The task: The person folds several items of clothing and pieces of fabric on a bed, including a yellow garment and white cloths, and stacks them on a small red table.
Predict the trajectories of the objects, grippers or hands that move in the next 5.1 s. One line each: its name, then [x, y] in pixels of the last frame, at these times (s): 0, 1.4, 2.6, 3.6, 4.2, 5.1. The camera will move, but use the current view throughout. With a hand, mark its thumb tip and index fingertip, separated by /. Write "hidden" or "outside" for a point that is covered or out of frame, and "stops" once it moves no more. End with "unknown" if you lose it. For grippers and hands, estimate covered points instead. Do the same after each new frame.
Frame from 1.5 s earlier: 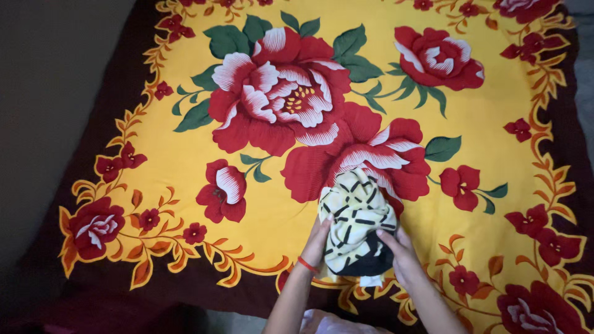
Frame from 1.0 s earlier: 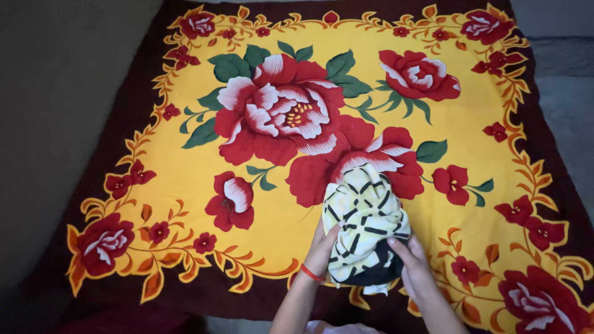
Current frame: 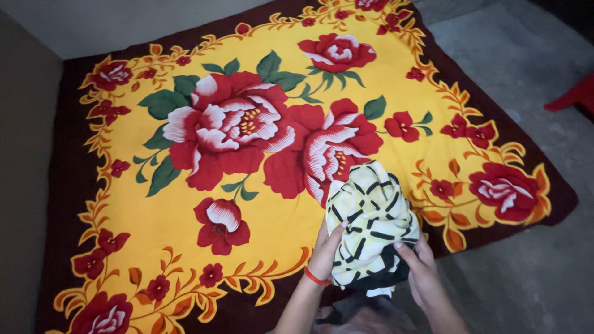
bundle of yellow and black patterned clothes: [369, 227] outside outside outside outside outside
left hand: [343, 225]/[342, 206] outside outside outside outside outside
right hand: [397, 244]/[400, 221] outside/[473, 333] outside outside outside outside

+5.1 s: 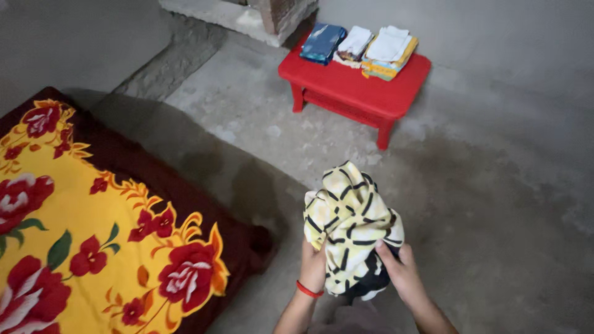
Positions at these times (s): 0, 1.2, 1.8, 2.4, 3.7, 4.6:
bundle of yellow and black patterned clothes: [353, 230] [400, 128] [381, 121] [376, 121] [371, 102] [371, 102]
left hand: [332, 234]/[330, 217] [399, 79]/[395, 74] [378, 76]/[372, 74] [375, 87]/[369, 90] [377, 78]/[376, 76] [373, 47]/[374, 46]
right hand: [379, 243]/[373, 242] [428, 94]/[422, 94] [405, 73]/[401, 75] [393, 70]/[388, 68] [389, 58]/[384, 55] [387, 34]/[381, 33]

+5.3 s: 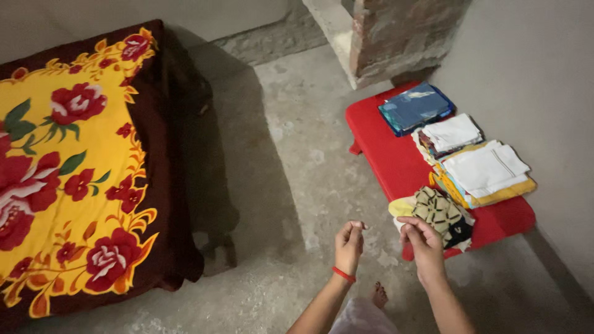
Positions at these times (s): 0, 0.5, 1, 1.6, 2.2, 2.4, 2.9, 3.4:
left hand: [358, 224]/[366, 228] [318, 258]/[326, 262] [265, 281]/[274, 283] [238, 302]/[248, 302] [198, 330]/[209, 328] outside outside [146, 325]/[151, 323]
right hand: [407, 226]/[399, 221] [370, 259]/[361, 253] [320, 275]/[312, 271] [299, 276]/[291, 273] [262, 289]/[254, 289] [229, 297]/[223, 296] [158, 309]/[154, 310] [158, 291]/[153, 293]

